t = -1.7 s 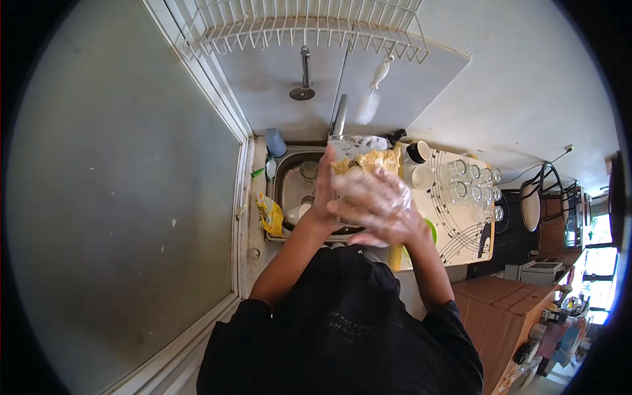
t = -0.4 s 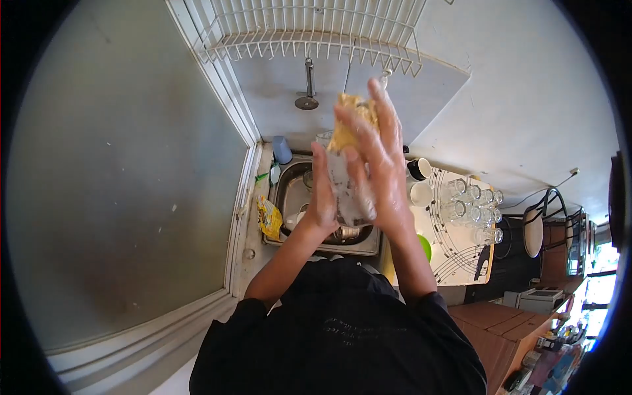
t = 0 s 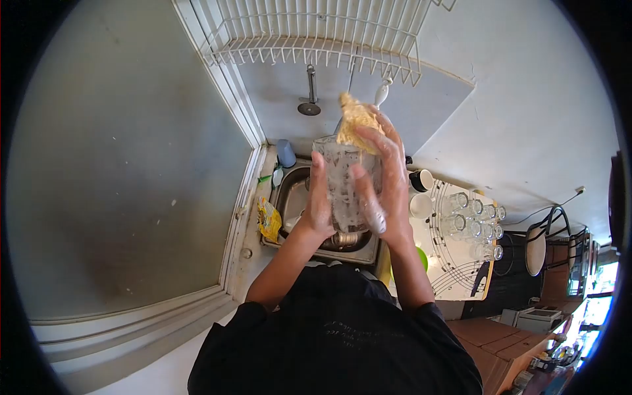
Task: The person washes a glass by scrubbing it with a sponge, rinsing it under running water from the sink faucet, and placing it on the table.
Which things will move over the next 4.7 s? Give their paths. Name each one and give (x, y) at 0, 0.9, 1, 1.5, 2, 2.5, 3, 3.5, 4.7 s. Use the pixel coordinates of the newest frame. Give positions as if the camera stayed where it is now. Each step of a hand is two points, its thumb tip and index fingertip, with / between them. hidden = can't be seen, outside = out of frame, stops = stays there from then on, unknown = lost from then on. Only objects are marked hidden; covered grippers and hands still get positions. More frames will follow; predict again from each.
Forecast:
clear faceted drinking glass: (346, 183) (325, 148) (321, 148) (331, 171) (319, 195) (316, 210) (329, 224) (329, 213) (314, 210)
yellow sponge: (359, 124) (348, 177) (355, 152) (337, 135) (317, 151) (290, 163) (374, 172) (392, 231) hidden
left hand: (306, 151)/(357, 137) (305, 163)/(318, 146) (311, 168)/(313, 146) (332, 196)/(334, 146) (293, 175)/(337, 161) (303, 219)/(316, 170) (318, 205)/(340, 183) (327, 215)/(335, 192) (322, 225)/(311, 194)
right hand: (356, 170)/(361, 134) (338, 188)/(344, 153) (343, 165)/(352, 124) (357, 150)/(361, 112) (342, 163)/(339, 129) (310, 184)/(315, 144) (332, 195)/(332, 169) (348, 256)/(354, 226) (358, 222)/(359, 206)

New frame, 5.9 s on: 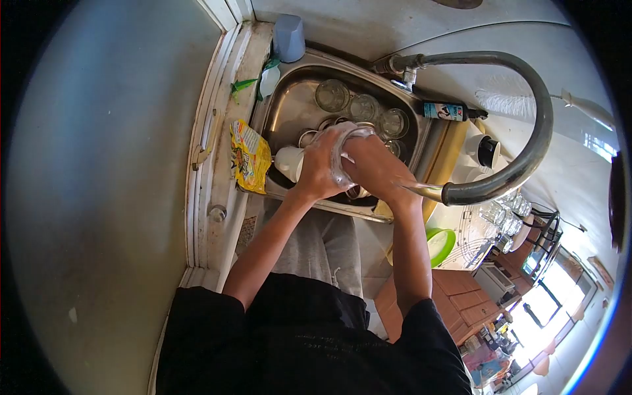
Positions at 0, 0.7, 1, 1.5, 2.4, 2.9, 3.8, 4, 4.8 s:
clear faceted drinking glass: (346, 156) (367, 167) (366, 168) (371, 163) (374, 162) (367, 164) (371, 163) (371, 161) (374, 147)
left hand: (363, 170)/(352, 126) (375, 182)/(368, 137) (374, 184)/(367, 137) (380, 183)/(371, 129) (385, 188)/(375, 126) (384, 195)/(380, 132) (390, 194)/(384, 131) (393, 195)/(388, 129) (395, 162)/(391, 130)
right hand: (344, 158)/(346, 155) (373, 164)/(351, 153) (378, 139)/(356, 126) (415, 83)/(402, 76) (414, 92)/(398, 83) (375, 139)/(353, 128) (375, 126)/(355, 118) (376, 141)/(353, 131) (403, 151)/(395, 148)

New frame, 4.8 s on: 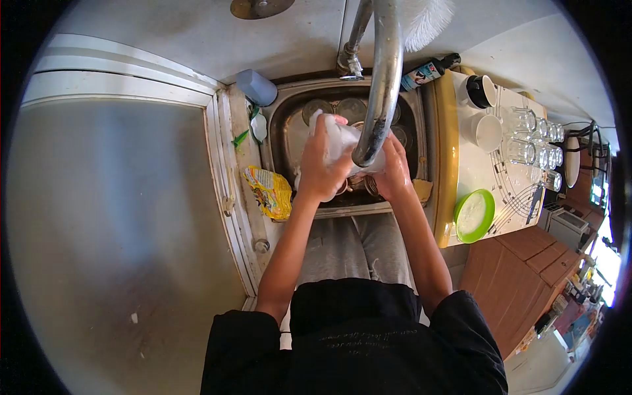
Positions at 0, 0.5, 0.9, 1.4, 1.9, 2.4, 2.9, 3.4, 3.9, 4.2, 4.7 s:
clear faceted drinking glass: (344, 144) (336, 155) (337, 151) (345, 157) (348, 159) (342, 158) (355, 156) (359, 167) (345, 173) (348, 172) (351, 158)
left hand: (360, 148)/(346, 123) (314, 137)/(336, 133) (307, 139)/(331, 130) (318, 135)/(351, 125) (311, 132)/(358, 119) (288, 136)/(336, 122) (329, 132)/(349, 114) (325, 127)/(366, 123) (325, 127)/(365, 122) (326, 139)/(370, 142) (362, 220)/(374, 130)
right hand: (377, 134)/(370, 136) (347, 144)/(351, 130) (322, 155)/(342, 123) (322, 173)/(349, 131) (321, 178)/(346, 129) (341, 163)/(372, 128) (400, 142)/(388, 133) (375, 149)/(347, 140) (340, 166)/(310, 181) (358, 147)/(324, 150) (348, 138)/(324, 165)

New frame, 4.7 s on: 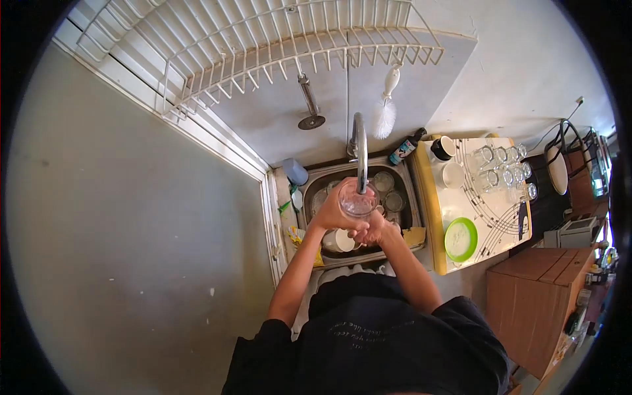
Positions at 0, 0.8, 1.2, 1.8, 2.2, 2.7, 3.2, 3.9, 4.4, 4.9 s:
clear faceted drinking glass: (357, 201) (356, 196) (364, 194) (359, 192) (369, 198) (362, 197) (358, 194) (369, 191) (370, 192) (363, 189)
left hand: (365, 226)/(366, 182) (383, 204)/(353, 175) (387, 205)/(359, 173) (387, 204)/(361, 175) (389, 213)/(367, 181) (383, 208)/(359, 180) (379, 204)/(353, 177) (388, 212)/(372, 175) (388, 211)/(374, 172) (384, 204)/(362, 171)
right hand: (356, 195)/(343, 210) (367, 186)/(347, 192) (362, 189)/(350, 201) (363, 183)/(344, 189) (367, 203)/(372, 217) (363, 197)/(357, 211) (354, 194)/(351, 209) (365, 182)/(349, 191) (368, 185)/(361, 197) (365, 182)/(354, 192)

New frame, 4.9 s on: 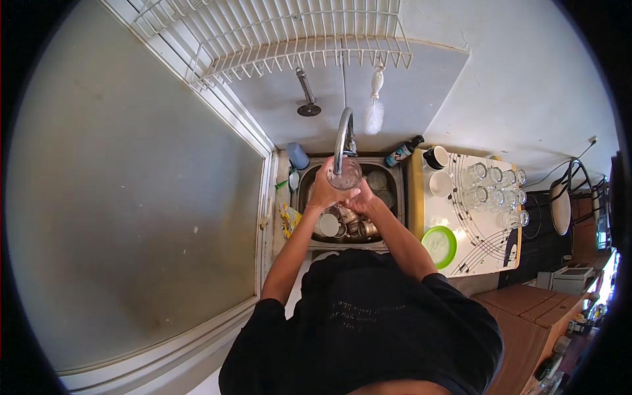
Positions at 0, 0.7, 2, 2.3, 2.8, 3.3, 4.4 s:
clear faceted drinking glass: (345, 175) (343, 174) (339, 169) (337, 168) (339, 191) (345, 200) (337, 182)
left hand: (357, 189)/(344, 158) (355, 186)/(334, 147) (354, 182)/(335, 147) (349, 185)/(337, 148) (345, 187)/(330, 169) (338, 190)/(339, 190) (316, 183)/(328, 177)
right hand: (350, 171)/(338, 177) (350, 169)/(332, 169) (352, 161)/(334, 159) (345, 162)/(327, 165) (357, 186)/(349, 188) (356, 189)/(354, 191) (326, 191)/(336, 173)

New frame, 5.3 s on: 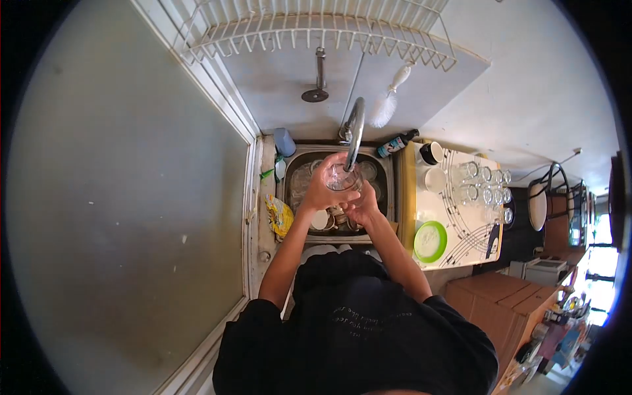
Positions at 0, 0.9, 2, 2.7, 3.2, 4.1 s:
clear faceted drinking glass: (344, 180) (334, 186) (327, 184) (330, 184) (316, 185) (340, 180)
left hand: (355, 194)/(347, 156) (332, 173)/(337, 171) (316, 175)/(333, 172) (323, 158)/(333, 161) (297, 176)/(315, 175) (334, 152)/(343, 165)
right hand: (360, 176)/(343, 180) (352, 173)/(356, 169) (332, 173)/(339, 166) (347, 175)/(335, 174) (322, 170)/(326, 162) (348, 174)/(336, 164)

